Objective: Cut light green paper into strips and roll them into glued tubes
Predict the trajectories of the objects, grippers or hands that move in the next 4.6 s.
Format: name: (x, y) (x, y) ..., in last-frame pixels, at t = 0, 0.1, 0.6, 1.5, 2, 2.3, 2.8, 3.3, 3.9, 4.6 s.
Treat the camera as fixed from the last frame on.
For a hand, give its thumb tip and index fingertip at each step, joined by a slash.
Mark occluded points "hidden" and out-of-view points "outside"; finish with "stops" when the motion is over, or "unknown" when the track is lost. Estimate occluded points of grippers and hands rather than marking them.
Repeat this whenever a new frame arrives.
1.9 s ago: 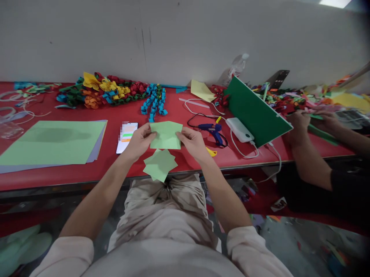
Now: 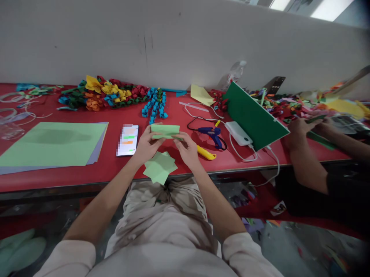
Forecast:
folded light green paper: (165, 131) (165, 131) (164, 139) (168, 142) (168, 142) (166, 143) (167, 148) (168, 155) (170, 157) (174, 143)
left hand: (166, 138)/(166, 137) (164, 138)/(163, 140) (162, 134)/(159, 130) (163, 139)/(163, 138) (169, 135)/(168, 136) (167, 132)/(164, 134) (169, 137)/(167, 136) (163, 139)/(164, 141) (174, 149)/(172, 148) (125, 127)/(128, 132)
right hand: (175, 139)/(173, 135) (175, 140)/(172, 140) (174, 140)/(176, 129) (178, 140)/(175, 142) (178, 137)/(176, 137) (177, 136)/(177, 134) (179, 141)/(177, 139) (179, 146)/(177, 148) (176, 152)/(175, 157) (185, 149)/(182, 150)

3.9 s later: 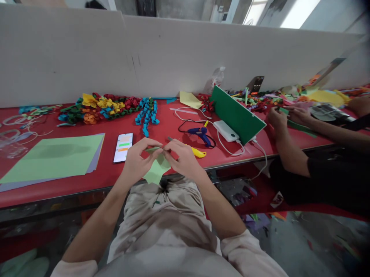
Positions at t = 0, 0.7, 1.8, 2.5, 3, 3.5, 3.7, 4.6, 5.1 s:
folded light green paper: (158, 156) (165, 146) (171, 147) (165, 152) (159, 153) (164, 154) (163, 154) (151, 151) (161, 157)
yellow utility knife: (197, 152) (197, 152) (197, 152) (197, 152) (197, 152) (197, 152) (197, 152) (180, 146) (186, 149)
left hand: (161, 149)/(160, 148) (119, 135)/(122, 140) (122, 165)/(128, 156) (138, 162)/(132, 148) (153, 153)/(149, 142) (161, 154)/(158, 148) (158, 149)/(158, 148) (143, 146)/(141, 146) (153, 147)/(153, 143)
right hand: (163, 152)/(164, 156) (174, 150)/(173, 151) (181, 149)/(179, 150) (175, 153)/(173, 154) (167, 161)/(166, 145) (174, 146)/(175, 156) (174, 147)/(171, 153) (183, 145)/(180, 144) (171, 153)/(171, 159)

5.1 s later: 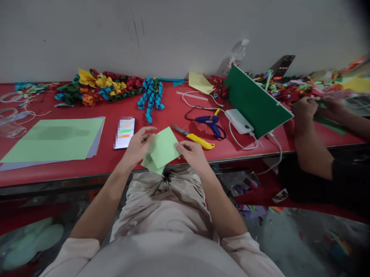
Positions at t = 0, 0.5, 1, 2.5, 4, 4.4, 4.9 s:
folded light green paper: (164, 147) (189, 136) (181, 140) (158, 148) stops
stack of light green paper squares: (153, 165) (160, 151) (158, 135) stops
yellow utility knife: (195, 138) (195, 138) (195, 138) (190, 147) (181, 144) (180, 143) (170, 140)
left hand: (156, 135)/(156, 131) (159, 163)/(159, 154) (154, 141)/(156, 133) (152, 149)/(159, 148) (163, 155)/(163, 139) stops
right hand: (175, 143)/(175, 149) (201, 137)/(203, 147) (189, 144)/(188, 142) (197, 150)/(189, 143) (184, 147)/(184, 143) (182, 146)/(181, 141) (174, 143)/(174, 139)

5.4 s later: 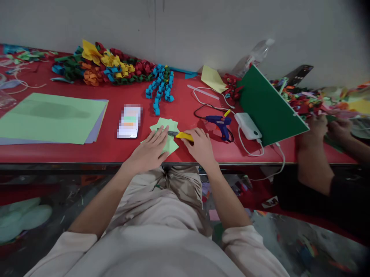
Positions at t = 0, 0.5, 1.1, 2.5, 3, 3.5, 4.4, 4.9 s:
yellow utility knife: (182, 135) (195, 130) (201, 134) (196, 130) (188, 140) (191, 141) (191, 140) (187, 144)
left hand: (168, 153)/(171, 136) (159, 160)/(165, 148) (151, 139)/(150, 138) (153, 125)/(161, 125) (155, 128)/(162, 128) (170, 148)/(172, 136) (164, 151)/(172, 138) (161, 148)/(168, 136)
right hand: (183, 139)/(184, 134) (197, 133)/(199, 129) (185, 144)/(178, 142) (196, 135)/(199, 126) (197, 143)/(191, 136) (197, 144)/(191, 137) (193, 142)/(190, 136) (190, 147)/(187, 140)

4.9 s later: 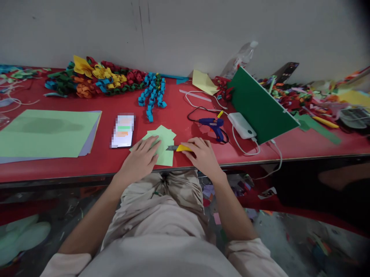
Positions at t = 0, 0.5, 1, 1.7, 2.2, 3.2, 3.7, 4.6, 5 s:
folded light green paper: (162, 152) (162, 153) (161, 153) (156, 151) (148, 141) (155, 148) (152, 152) (156, 146) (156, 145)
yellow utility knife: (182, 148) (179, 145) (171, 139) (183, 134) (186, 135) (186, 135) (184, 134) (182, 148) (185, 147)
left hand: (156, 154)/(162, 142) (157, 156)/(163, 141) (157, 156)/(163, 142) (153, 162)/(156, 147) (153, 155)/(159, 146) (151, 143)/(150, 122) (139, 136)/(143, 129) (163, 151)/(169, 141) (162, 153)/(168, 141)
right hand: (185, 151)/(182, 144) (182, 148)/(179, 141) (174, 143)/(173, 137) (182, 141)/(182, 133) (194, 158)/(195, 160) (164, 129)/(174, 141) (192, 139)/(188, 131) (189, 151)/(182, 145) (187, 149)/(184, 143)

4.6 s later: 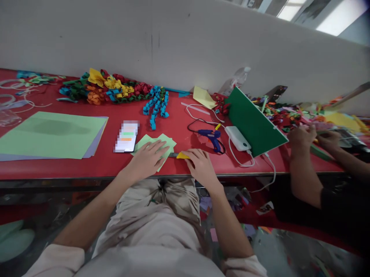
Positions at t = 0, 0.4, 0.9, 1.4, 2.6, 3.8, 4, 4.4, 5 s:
yellow utility knife: (182, 155) (184, 154) (183, 152) (181, 155) (177, 145) (180, 140) stops
left hand: (163, 157)/(170, 148) (162, 160)/(169, 148) (160, 159)/(169, 149) (157, 157)/(163, 146) (157, 158)/(164, 145) (149, 167)/(150, 152) (150, 168)/(150, 151) (151, 168)/(150, 152) (147, 166)/(147, 150)
right hand: (188, 159)/(182, 153) (187, 157)/(183, 150) (187, 155)/(183, 149) (183, 158)/(181, 152) (178, 147)/(176, 142) (163, 171)/(162, 160) (165, 168)/(163, 162) (163, 175)/(161, 166) (164, 176)/(162, 168)

